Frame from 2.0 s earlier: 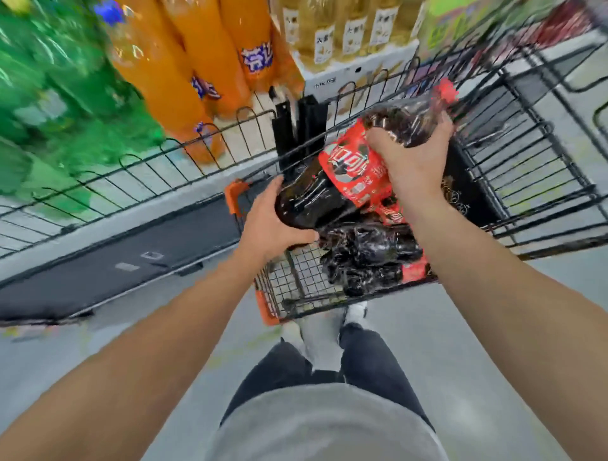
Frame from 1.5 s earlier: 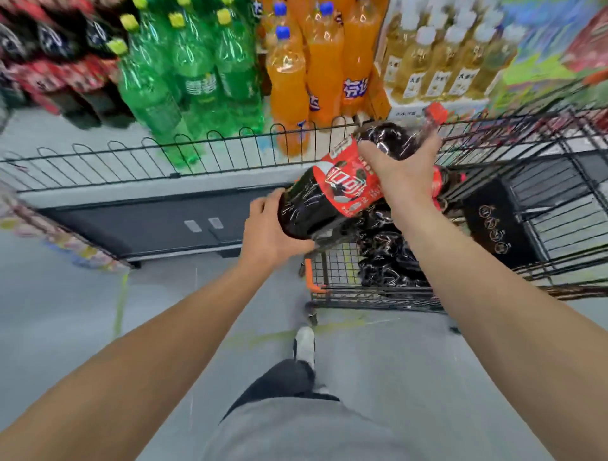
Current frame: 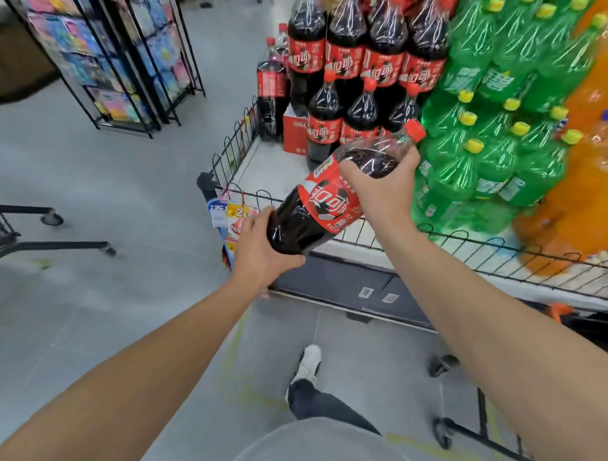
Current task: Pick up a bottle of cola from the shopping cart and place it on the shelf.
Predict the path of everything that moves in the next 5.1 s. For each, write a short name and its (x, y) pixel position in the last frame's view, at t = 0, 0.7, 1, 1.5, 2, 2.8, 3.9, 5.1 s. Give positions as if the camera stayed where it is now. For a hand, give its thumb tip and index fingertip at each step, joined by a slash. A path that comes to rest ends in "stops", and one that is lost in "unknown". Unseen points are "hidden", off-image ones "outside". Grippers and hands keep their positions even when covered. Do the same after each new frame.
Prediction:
large cola bottle with red label: (334, 193) (317, 115) (314, 136) (316, 153) (287, 137) (275, 124) (291, 114) (289, 117)
left hand: (302, 258)/(274, 209) (287, 162)/(274, 126) (281, 171)/(278, 140) (284, 185)/(286, 160) (270, 136)/(278, 119) (267, 112)/(267, 100) (279, 110)/(281, 108) (269, 125)/(273, 108)
right hand: (340, 162)/(386, 143) (315, 78)/(352, 68) (313, 106)/(342, 97) (305, 123)/(337, 119) (271, 127)/(300, 108) (273, 125)/(288, 102) (294, 110)/(303, 89) (285, 131)/(300, 124)

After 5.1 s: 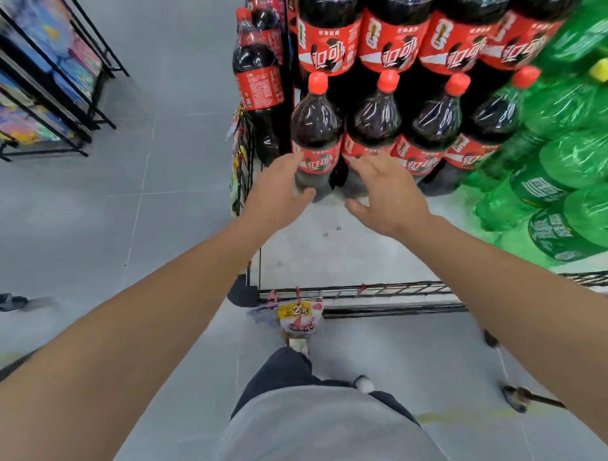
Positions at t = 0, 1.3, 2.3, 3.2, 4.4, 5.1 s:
left hand: (313, 189)/(306, 155) outside outside outside outside outside
right hand: (349, 201)/(358, 172) outside outside outside outside outside

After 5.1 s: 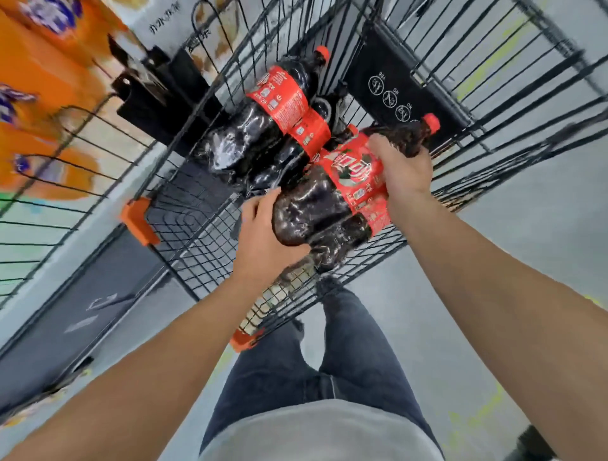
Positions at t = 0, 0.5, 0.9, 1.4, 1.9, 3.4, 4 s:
large cola bottle with red label: (344, 183) (239, 193) (99, 330) outside outside outside outside
left hand: (310, 247)/(281, 190) (215, 317)/(138, 255) outside outside outside outside outside
right hand: (364, 136)/(390, 144) (197, 197)/(289, 126) outside/(60, 248) outside unknown

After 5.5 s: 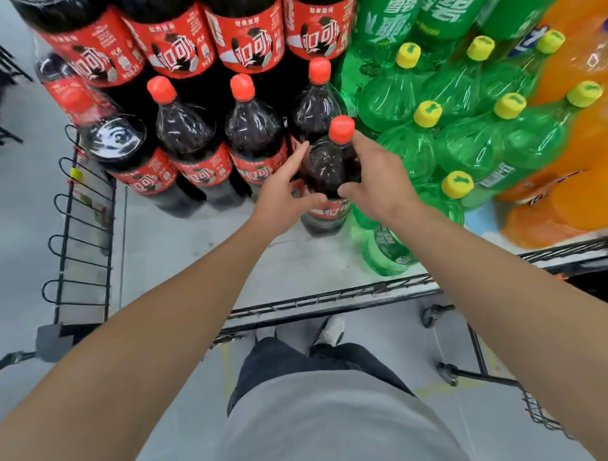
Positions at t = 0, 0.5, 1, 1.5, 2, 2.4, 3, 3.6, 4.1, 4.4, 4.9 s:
left hand: (323, 202)/(305, 147) (312, 204)/(293, 166) (263, 336)/(254, 275) outside/(351, 401) outside outside outside outside outside outside outside
right hand: (342, 192)/(342, 140) (340, 204)/(345, 165) (318, 343)/(330, 278) outside/(434, 413) outside outside outside outside outside outside outside

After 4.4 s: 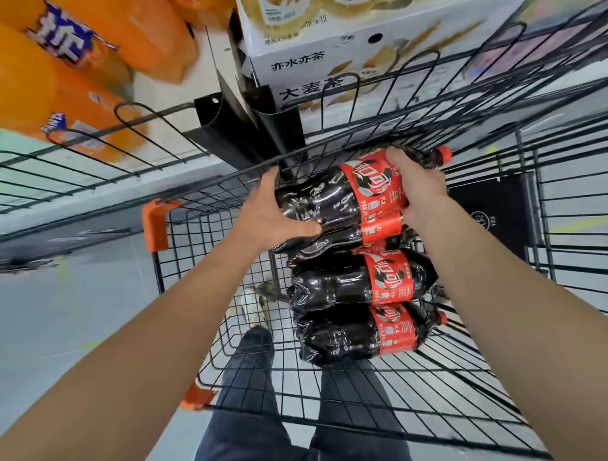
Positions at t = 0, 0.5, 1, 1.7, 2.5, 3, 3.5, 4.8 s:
large cola bottle with red label: (357, 192) (356, 199) (259, 279) outside outside outside outside outside
left hand: (319, 227)/(278, 167) (311, 255)/(283, 195) (218, 333)/(180, 263) outside outside outside outside outside
right hand: (381, 144)/(409, 169) (379, 140)/(415, 160) (272, 226)/(368, 205) outside unknown

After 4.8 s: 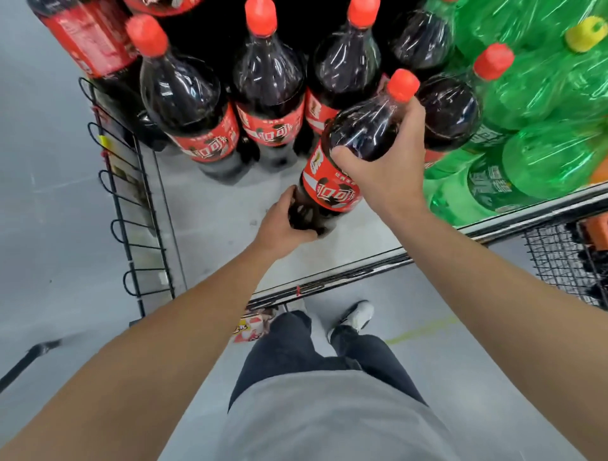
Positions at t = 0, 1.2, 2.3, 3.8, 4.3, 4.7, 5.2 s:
large cola bottle with red label: (346, 162) (334, 176) (363, 150) (363, 164) (363, 164) hidden hidden
left hand: (318, 238)/(304, 196) (345, 219)/(307, 144) (385, 182)/(339, 116) outside outside outside outside
right hand: (336, 147)/(386, 103) (354, 191)/(342, 124) (394, 156)/(392, 92) outside outside outside outside

